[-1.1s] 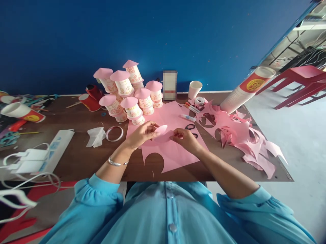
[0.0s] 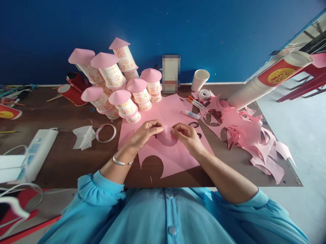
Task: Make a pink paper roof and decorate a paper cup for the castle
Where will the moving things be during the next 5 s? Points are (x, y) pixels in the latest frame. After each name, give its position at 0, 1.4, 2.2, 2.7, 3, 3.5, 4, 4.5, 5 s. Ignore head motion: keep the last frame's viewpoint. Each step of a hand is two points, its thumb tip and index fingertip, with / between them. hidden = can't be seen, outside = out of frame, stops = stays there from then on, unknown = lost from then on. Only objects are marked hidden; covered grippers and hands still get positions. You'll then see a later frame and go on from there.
pink paper cone roof: (167, 136) (166, 142) (168, 130) (167, 131) (169, 128) (166, 128) (164, 132) (164, 133) (166, 135)
left hand: (164, 129)/(162, 131) (169, 133)/(165, 137) (163, 128)/(160, 130) (163, 129)/(159, 132) (163, 128)/(163, 127) (170, 132)/(168, 128) (169, 135)/(161, 115) (168, 137)/(163, 118) (168, 137)/(165, 120)
right hand: (170, 131)/(176, 136) (165, 135)/(172, 141) (176, 128)/(177, 132) (174, 130)/(175, 133) (178, 126)/(179, 130) (173, 130)/(175, 132) (170, 132)/(174, 135) (170, 133)/(173, 135) (176, 127)/(173, 137)

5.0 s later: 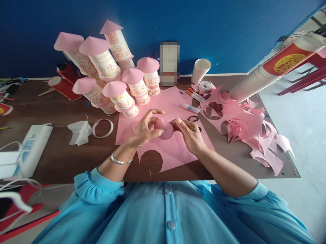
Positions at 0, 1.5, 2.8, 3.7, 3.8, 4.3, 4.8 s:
left hand: (166, 131)/(163, 114) (163, 122)/(161, 117) (163, 121)/(159, 126) stops
right hand: (175, 120)/(172, 131) (167, 132)/(169, 133) (167, 134)/(168, 131) (169, 130)/(172, 130) (168, 131)/(172, 132) (174, 123)/(175, 127) (179, 118)/(175, 128)

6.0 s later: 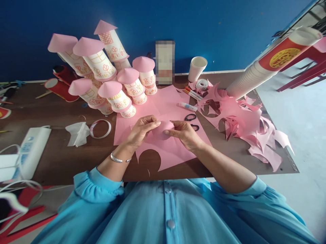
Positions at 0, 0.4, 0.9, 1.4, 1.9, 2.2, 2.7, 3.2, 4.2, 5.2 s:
pink paper cone roof: (164, 130) (162, 128) (162, 127) (155, 121) (156, 120) (154, 118) stops
black-handled scissors: (190, 122) (190, 122) (190, 122) (181, 124) (183, 123) (189, 116) (171, 128) stops
left hand: (160, 122)/(156, 127) (158, 120)/(154, 126) (157, 120)/(154, 121) (151, 115)/(145, 117) (149, 114)/(144, 116) (148, 112)/(141, 115) (146, 111)/(142, 113) (148, 112)/(144, 117) stops
right hand: (163, 133)/(169, 134) (165, 128)/(169, 130) (173, 117)/(169, 125) (186, 121)/(182, 122) (190, 122)/(186, 122) (189, 125)/(185, 116) (167, 136)/(164, 126) (168, 135)/(164, 127) stops

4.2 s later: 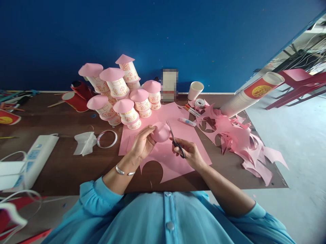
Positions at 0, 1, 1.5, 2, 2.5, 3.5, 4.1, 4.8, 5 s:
black-handled scissors: (175, 142) (175, 142) (175, 143) (176, 143) (176, 143) (175, 144) (175, 145) (184, 134) (184, 133)
right hand: (173, 147)/(168, 140) (173, 146)/(168, 140) (175, 146)/(168, 140) (176, 145)/(168, 141) (176, 145)/(168, 141) (174, 147)/(168, 144) (174, 149)/(169, 146) (189, 139)/(187, 133) (190, 138)/(186, 132)

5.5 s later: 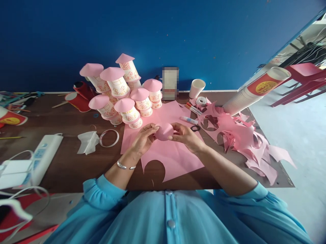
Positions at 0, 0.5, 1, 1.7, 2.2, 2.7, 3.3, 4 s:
left hand: (159, 127)/(154, 130) (162, 130)/(157, 132) (163, 130)/(157, 133) (156, 123)/(158, 130) (161, 129)/(158, 131) (164, 131)/(159, 135) (162, 129)/(158, 132) (160, 128)/(157, 131)
right hand: (166, 138)/(166, 130) (164, 138)/(163, 137) (170, 130)/(172, 133) (174, 126)/(175, 132) (179, 121)/(176, 131) (168, 139)/(169, 137) (172, 130)/(176, 136) (173, 128)/(174, 132)

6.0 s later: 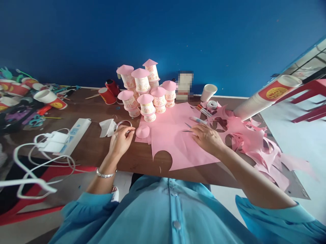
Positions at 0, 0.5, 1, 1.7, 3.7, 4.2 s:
black-handled scissors: (195, 131) (198, 132) (217, 126) stops
left hand: (133, 131)/(136, 130) (169, 138)/(173, 135) (168, 138)/(173, 135) (170, 132)/(174, 133) (175, 127)/(180, 125) (209, 93)/(205, 94)
right hand: (191, 133)/(188, 132) (200, 129)/(198, 130) (190, 133)/(185, 129) (187, 124)/(183, 122) unknown

